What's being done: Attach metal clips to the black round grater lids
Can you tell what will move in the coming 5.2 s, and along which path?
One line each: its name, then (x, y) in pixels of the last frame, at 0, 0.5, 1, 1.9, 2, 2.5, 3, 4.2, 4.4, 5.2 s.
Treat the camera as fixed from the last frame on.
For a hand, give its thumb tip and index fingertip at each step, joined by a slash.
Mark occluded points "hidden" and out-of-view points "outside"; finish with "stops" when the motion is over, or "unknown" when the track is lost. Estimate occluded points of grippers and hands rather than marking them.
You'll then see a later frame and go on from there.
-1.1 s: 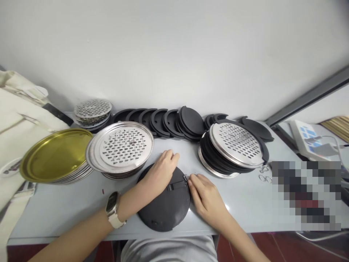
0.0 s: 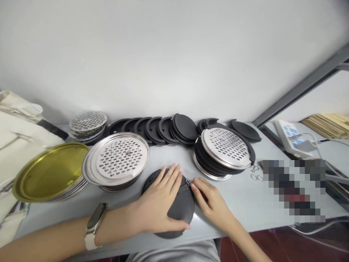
black round grater lid: (168, 203) (168, 202) (168, 201) (167, 202) (167, 203) (165, 203) (164, 202) (163, 196) stops
left hand: (189, 228)/(184, 175) (184, 212)/(186, 175) (185, 210)/(186, 175) (179, 194)/(186, 174) (179, 194)/(186, 174) (180, 194)/(187, 175) (180, 193)/(187, 175) (174, 186)/(182, 168) stops

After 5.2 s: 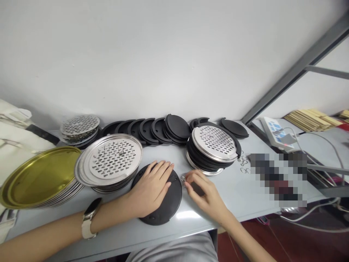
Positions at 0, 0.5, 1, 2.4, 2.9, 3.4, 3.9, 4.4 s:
black round grater lid: (156, 194) (156, 193) (156, 193) (154, 203) stops
small metal clip: (184, 178) (181, 178) (180, 179) (180, 186) (175, 179) (176, 180) (179, 184) (178, 184)
left hand: (169, 183)/(176, 167) (168, 183)/(176, 167) (168, 183)/(176, 167) (172, 183)/(176, 181) stops
right hand: (187, 184)/(189, 190) (185, 181)/(183, 182) (186, 182)/(181, 182) (184, 185)/(182, 187) (179, 181)/(177, 177) (178, 187)/(174, 181) (184, 182)/(175, 181) (183, 183)/(174, 182)

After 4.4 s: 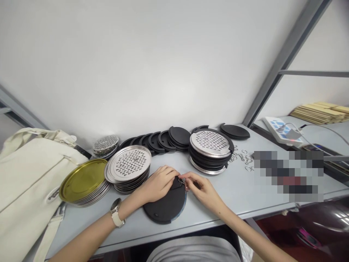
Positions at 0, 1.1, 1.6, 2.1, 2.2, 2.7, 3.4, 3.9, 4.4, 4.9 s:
small metal clip: (183, 180) (183, 183) (184, 184) (185, 187) (185, 187) (189, 180) (193, 183) (193, 185) (182, 181) (182, 180)
right hand: (186, 179)/(180, 180) (188, 181)/(180, 178) (188, 182)/(181, 184) (190, 182)/(181, 184) (188, 181)/(182, 182) (194, 175)/(192, 168) (199, 182)/(198, 184) (198, 185)/(197, 187) (186, 184)/(183, 182) (186, 182)/(181, 180)

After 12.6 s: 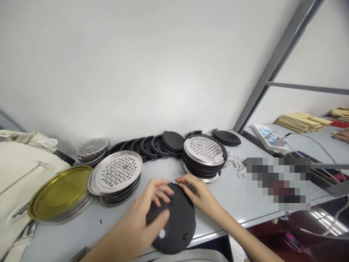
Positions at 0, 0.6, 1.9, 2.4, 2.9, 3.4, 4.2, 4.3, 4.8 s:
black round grater lid: (171, 217) (167, 219) (165, 221) stops
small metal clip: (174, 182) (176, 184) (174, 189) (175, 189) (175, 190) stops
left hand: (161, 201)/(165, 186) (165, 175)/(173, 171) (169, 180)/(171, 184) (170, 179)/(170, 184) (167, 178)/(167, 183) (167, 175)/(164, 182) stops
right hand: (182, 184)/(175, 184) (182, 188)/(178, 187) (180, 191)/(177, 193) (181, 194)/(174, 190) (181, 194)/(172, 187) (181, 195)/(171, 191) stops

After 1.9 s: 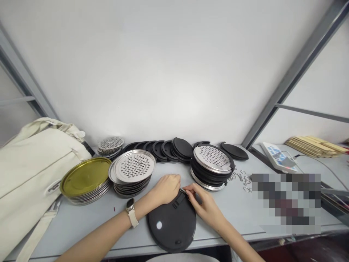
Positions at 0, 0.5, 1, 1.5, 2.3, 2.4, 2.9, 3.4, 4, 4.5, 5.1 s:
left hand: (178, 182)/(179, 186) (179, 182)/(178, 187) (176, 180)/(175, 185) (176, 178)/(172, 184) stops
right hand: (189, 193)/(185, 194) (189, 196)/(183, 191) (190, 195)/(182, 188) (190, 196)/(181, 192) (189, 197)/(180, 194) (189, 198)/(180, 194) (190, 197)/(180, 192) (189, 200)/(180, 192) (190, 198)/(180, 191) (190, 198)/(181, 194) (189, 197)/(180, 194)

